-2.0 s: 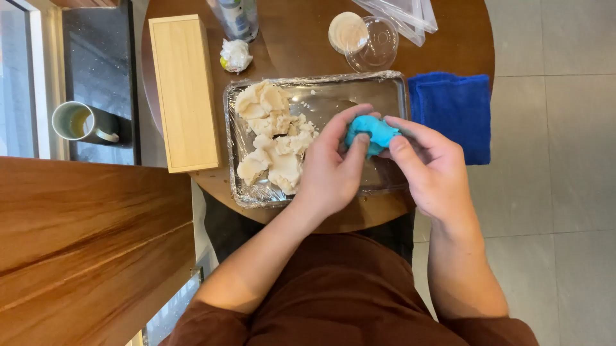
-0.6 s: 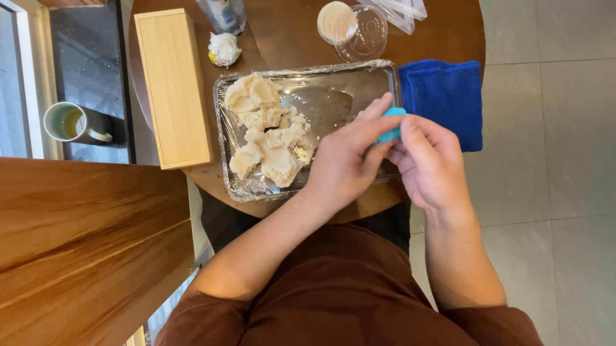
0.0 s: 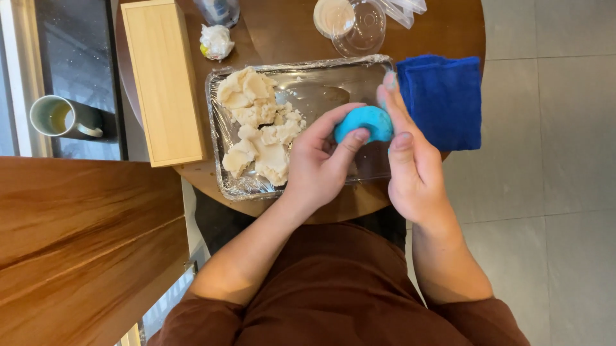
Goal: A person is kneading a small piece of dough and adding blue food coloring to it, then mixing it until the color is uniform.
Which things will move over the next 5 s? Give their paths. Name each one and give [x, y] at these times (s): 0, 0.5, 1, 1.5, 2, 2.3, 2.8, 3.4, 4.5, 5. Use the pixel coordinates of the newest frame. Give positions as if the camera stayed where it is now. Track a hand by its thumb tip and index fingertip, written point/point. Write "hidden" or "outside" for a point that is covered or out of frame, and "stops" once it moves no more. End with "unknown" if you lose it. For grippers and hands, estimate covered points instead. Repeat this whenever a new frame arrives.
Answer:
blue dough ball: [366, 123] [348, 118] [374, 117] [363, 127] [355, 123] [357, 124] [370, 110] [392, 114] [339, 118] [347, 134]
left hand: [362, 130]/[358, 100] [348, 121]/[347, 93] [364, 131]/[367, 98] [354, 124]/[352, 103] [363, 130]/[348, 98] [354, 122]/[346, 101] [353, 122]/[349, 99] [409, 144]/[374, 81] [353, 128]/[344, 98] [353, 156]/[353, 101]
right hand: [401, 132]/[381, 90] [360, 154]/[365, 105] [377, 133]/[398, 98] [426, 129]/[404, 102] [359, 141]/[370, 106] [375, 139]/[372, 113] [379, 113]/[378, 90] [418, 110]/[396, 99] [359, 144]/[368, 93] [358, 141]/[355, 122]

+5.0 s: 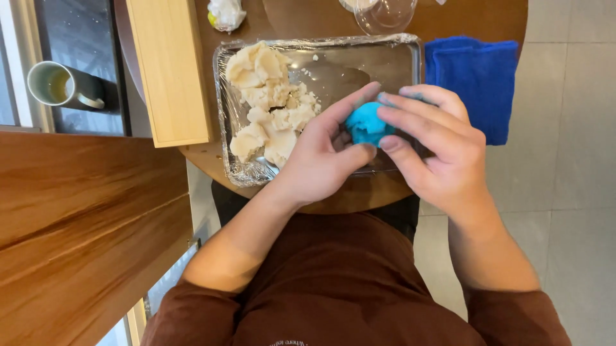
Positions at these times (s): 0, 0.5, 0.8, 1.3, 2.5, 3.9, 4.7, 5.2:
blue dough ball: [370, 124] [370, 129] [391, 129] [377, 123] [351, 118] [374, 152] hidden hidden
left hand: [374, 148]/[378, 87] [372, 119]/[371, 85] [366, 123]/[373, 82] [375, 121]/[385, 89] [369, 121]/[368, 97] [357, 128]/[368, 114] [329, 80]/[388, 64] [363, 107]/[432, 99]
right hand: [383, 134]/[382, 112] [379, 167]/[412, 103] [386, 136]/[404, 115] [403, 130]/[403, 114] [430, 159]/[423, 121] [365, 177]/[361, 125] [331, 187]/[335, 119] [299, 243]/[277, 194]

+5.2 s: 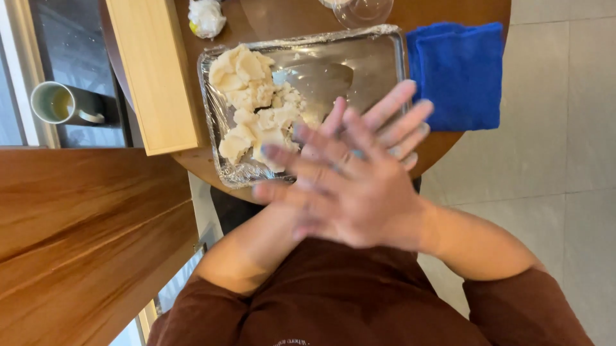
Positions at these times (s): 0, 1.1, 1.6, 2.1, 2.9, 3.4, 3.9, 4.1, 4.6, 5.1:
blue dough ball: hidden [319, 168] [332, 160] [346, 151] [332, 154] [325, 156] [343, 147] [392, 116] [412, 101] [359, 63]
left hand: [340, 100]/[410, 88] [294, 100]/[352, 69] [335, 86]/[370, 85] [330, 98]/[400, 81] [289, 153]/[305, 84] [277, 90]/[364, 74] [294, 84]/[359, 65] [312, 99]/[358, 76] [267, 96]/[284, 59] [239, 106]/[226, 84]
right hand: [284, 239]/[257, 192] [331, 162]/[311, 77] [337, 168]/[318, 103] [336, 181]/[338, 67] [315, 189]/[297, 106] [300, 206]/[276, 131] [335, 177]/[336, 119] [412, 116]/[382, 90] [449, 54]/[401, 76] [352, 79]/[365, 30]

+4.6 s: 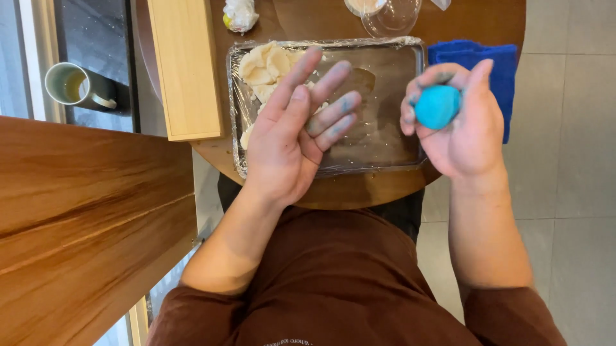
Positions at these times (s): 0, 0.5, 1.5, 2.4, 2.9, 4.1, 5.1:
blue dough ball: [437, 107] [386, 68] stops
piece of white dough: [289, 134] [289, 134] [279, 134] [294, 132] [299, 135] [312, 117] [350, 101]
left hand: [301, 90]/[317, 58] [276, 97]/[267, 74] [250, 148]/[254, 114] [289, 144]/[293, 120] [289, 146]/[288, 119] [310, 123]/[304, 103] [360, 116]/[349, 73]
right hand: [476, 66]/[426, 84] [375, 85]/[393, 40] [282, 162]/[298, 141] [313, 139]/[311, 128] [334, 132]/[340, 110] [340, 133]/[347, 121] [387, 131]/[395, 102]

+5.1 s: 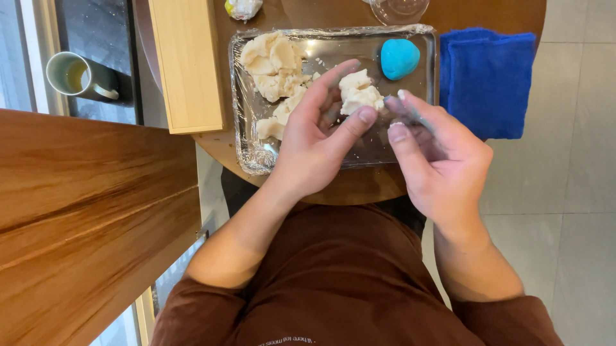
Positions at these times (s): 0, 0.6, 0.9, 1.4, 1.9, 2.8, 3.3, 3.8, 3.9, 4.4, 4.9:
piece of white dough: [359, 94] [344, 97] [319, 67] [266, 83] [279, 110] [258, 98] [252, 83] [320, 75] [323, 79] [330, 101] [305, 99]
left hand: [368, 110]/[357, 63] [351, 108]/[352, 71] [320, 80]/[320, 38] [273, 104]/[252, 55] [287, 131]/[257, 92] [257, 118]/[240, 72] [248, 105]/[231, 64] [308, 103]/[301, 61] [326, 103]/[309, 60] [326, 127]/[329, 79] [310, 123]/[309, 76]
right hand: [396, 125]/[406, 95] [388, 116]/[398, 91] [373, 96]/[370, 86] [293, 142]/[307, 122] [304, 142]/[303, 131] [318, 117]/[321, 107] [321, 89]/[318, 72] [348, 89]/[350, 80] [349, 97]/[346, 86] [354, 121]/[366, 89] [329, 97]/[324, 84]

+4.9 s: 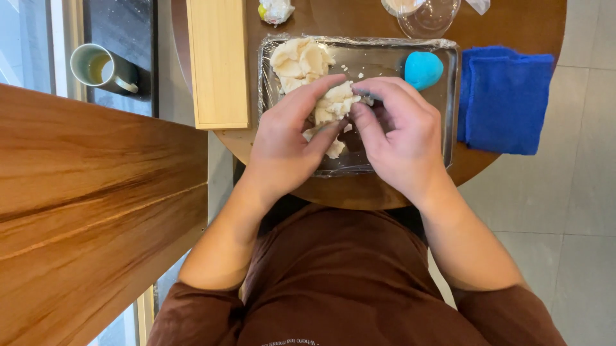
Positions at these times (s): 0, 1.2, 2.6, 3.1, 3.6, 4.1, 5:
piece of white dough: [335, 103] [306, 77] [388, 106] [381, 99] [384, 104] [377, 99] [396, 104]
left hand: [336, 126]/[341, 81] [320, 83]/[309, 52] [385, 92]/[391, 76] [386, 102]/[386, 63] [388, 112]/[403, 79] [394, 91]/[390, 80] [408, 111]/[407, 71]
right hand: [359, 102]/[355, 89] [344, 139]/[339, 118] [402, 105]/[397, 94] [400, 106]/[411, 93] [418, 89]/[403, 81] [425, 106]/[415, 88] [412, 109]/[416, 100]

